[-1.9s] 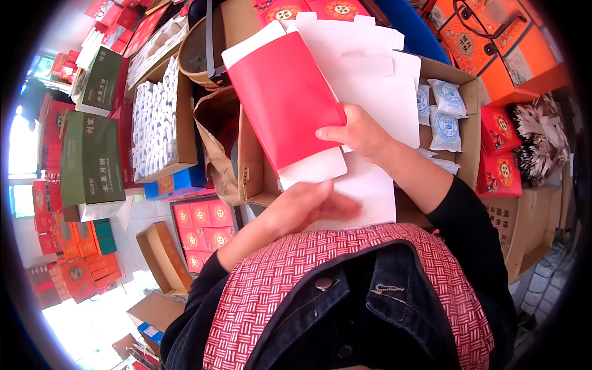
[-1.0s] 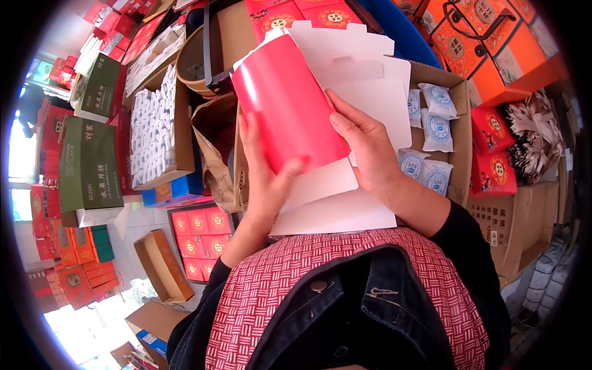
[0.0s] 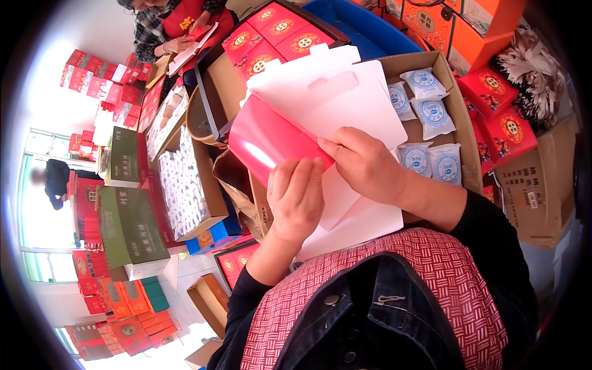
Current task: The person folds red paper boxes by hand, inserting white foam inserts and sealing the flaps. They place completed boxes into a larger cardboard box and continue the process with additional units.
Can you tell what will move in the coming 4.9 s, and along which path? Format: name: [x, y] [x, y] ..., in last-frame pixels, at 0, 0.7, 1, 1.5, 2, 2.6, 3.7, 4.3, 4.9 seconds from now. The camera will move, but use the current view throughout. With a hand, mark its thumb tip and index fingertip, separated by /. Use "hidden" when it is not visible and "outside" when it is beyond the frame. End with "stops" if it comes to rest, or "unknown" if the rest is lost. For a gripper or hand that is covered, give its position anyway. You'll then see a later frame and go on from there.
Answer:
red paper gift box: [276, 141] [284, 140] [288, 141] [281, 147] [293, 143] [309, 150] [337, 165] [334, 172] [336, 171]
left hand: [312, 172]/[318, 159] [322, 175]/[328, 166] [338, 177]/[337, 166] [341, 181]/[338, 168] [344, 185]/[344, 176] [303, 152]/[260, 129] [291, 138]/[293, 128] [297, 151]/[292, 142] [295, 156]/[295, 146]
right hand: [334, 156]/[325, 142] [338, 139]/[320, 131] [333, 147]/[326, 139] [332, 149]/[326, 142] [326, 141]/[315, 128] [328, 124]/[337, 71] [349, 97]/[344, 97] [331, 126]/[315, 121] [340, 88]/[330, 94]

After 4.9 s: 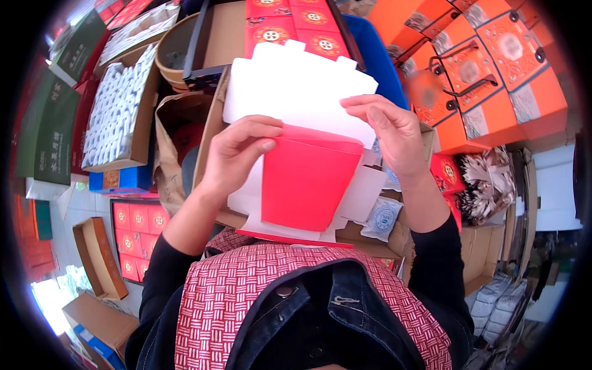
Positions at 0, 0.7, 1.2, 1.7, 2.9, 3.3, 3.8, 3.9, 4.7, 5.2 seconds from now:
red paper gift box: [308, 179] [297, 178] [279, 150] [284, 153] [310, 163] [307, 166] [300, 170] [301, 171] [306, 187] [304, 188]
white packet with blue emblem: [409, 147] [409, 147] [396, 133] [370, 196] hidden hidden hidden hidden hidden hidden
left hand: [273, 143]/[280, 135] [280, 147]/[278, 135] [217, 121]/[213, 129] [228, 127]/[225, 136] [277, 160]/[270, 126] [274, 163]/[270, 132] [268, 142]/[260, 106] [267, 141]/[263, 108] [286, 150]/[293, 138] [287, 152]/[294, 139]
right hand: [366, 114]/[350, 112] [354, 153]/[356, 142] [405, 144]/[403, 130] [387, 228]/[377, 212] [327, 173]/[344, 138] [323, 178]/[339, 141] [342, 157]/[353, 117] [344, 155]/[352, 116] [351, 114]/[339, 126] [325, 142]/[308, 136]

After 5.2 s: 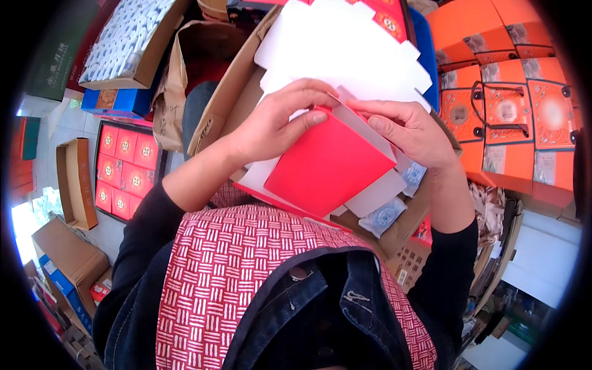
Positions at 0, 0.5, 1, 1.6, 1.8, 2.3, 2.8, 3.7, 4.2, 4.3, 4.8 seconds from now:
red paper gift box: [328, 162] [327, 157] [341, 160] [346, 164] [347, 162] [341, 162] [346, 137] [443, 115] [439, 244] [439, 232] [439, 197]
left hand: [322, 117]/[334, 106] [321, 121]/[331, 90] [327, 134]/[340, 107] [329, 136]/[337, 110] [332, 135]/[337, 108] [337, 145]/[342, 113] [346, 53]/[343, 58] [380, 109]/[375, 99] [327, 122]/[338, 120] [322, 126]/[333, 124] [247, 137]/[258, 129]
right hand: [368, 121]/[350, 107] [360, 126]/[348, 98] [394, 116]/[387, 107] [390, 147]/[398, 142] [391, 152]/[396, 147] [375, 164]/[388, 164] [393, 133]/[386, 117] [419, 147]/[429, 125] [425, 241]/[428, 248] [426, 234]/[428, 247] [375, 235]/[389, 215]

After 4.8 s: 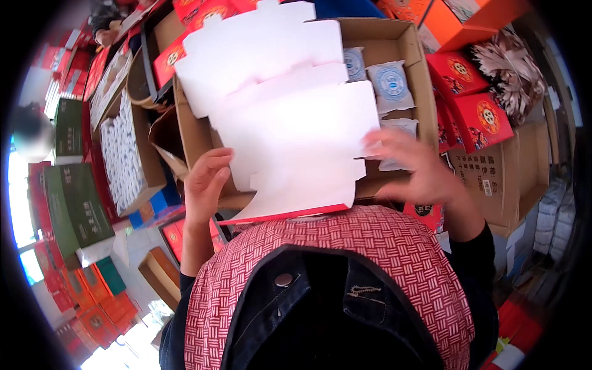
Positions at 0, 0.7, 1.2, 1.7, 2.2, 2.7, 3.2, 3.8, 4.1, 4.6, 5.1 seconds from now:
red paper box blank with white interior: [294, 148] [300, 158] [310, 147] [318, 160] [320, 163] [316, 166] [313, 168] [305, 173] [306, 174] [311, 170] [311, 170]
left hand: [223, 171]/[227, 159] [254, 192]/[230, 164] [268, 182]/[258, 168] [267, 165]/[259, 153] [267, 173]/[259, 161] [258, 170]/[262, 163] [248, 168]/[257, 163] [243, 170]/[252, 166] [245, 169]/[255, 167] [247, 169]/[256, 167] [233, 165]/[253, 162]
right hand: [386, 173]/[383, 144] [335, 169]/[329, 133] [269, 93]/[279, 90] [257, 153]/[249, 147] [259, 153]/[247, 147] [260, 156]/[248, 150] [273, 166]/[252, 160] [272, 163]/[246, 161] [274, 171]/[249, 166] stops

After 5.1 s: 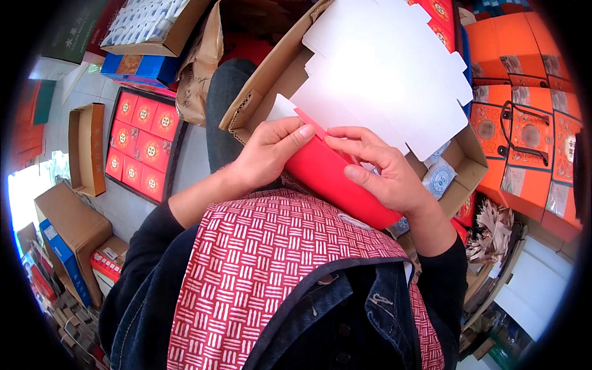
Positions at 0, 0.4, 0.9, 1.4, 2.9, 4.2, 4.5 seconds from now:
red paper box blank with white interior: [336, 178] [335, 180] [350, 152] [417, 91] [329, 63] [322, 64] [338, 70]
left hand: [308, 126]/[320, 137] [310, 133]/[318, 142] [337, 71]/[333, 83] [385, 242]/[392, 225] [340, 127]/[346, 110] [332, 128]/[344, 121] [343, 134]/[351, 120]
right hand: [348, 171]/[329, 144] [346, 174]/[325, 150] [396, 210]/[399, 144] [445, 154]/[462, 124] [379, 114]/[374, 93] [356, 130]/[372, 103] [366, 134]/[378, 119]

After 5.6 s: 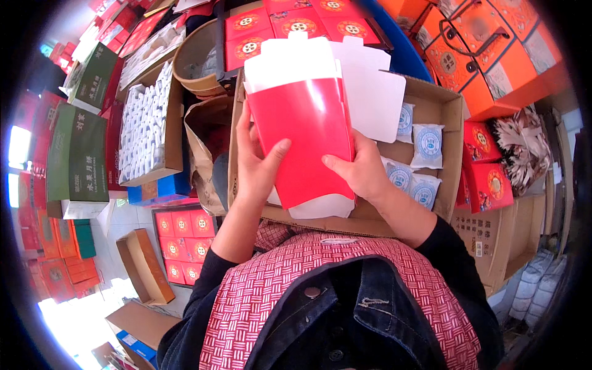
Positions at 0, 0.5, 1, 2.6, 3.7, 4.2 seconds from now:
red paper box blank with white interior: [303, 141] [328, 156] [333, 154] [333, 151] [329, 151] [322, 150]
left hand: [289, 140]/[248, 105] [305, 128]/[280, 88] [305, 110]/[311, 101] [312, 119]/[303, 88] [296, 116]/[298, 107] [289, 110]/[292, 108]
right hand: [326, 156]/[329, 130] [364, 126]/[366, 92] [369, 118]/[366, 105] [340, 107]/[325, 92] [365, 77]/[355, 74] [360, 114]/[357, 109]

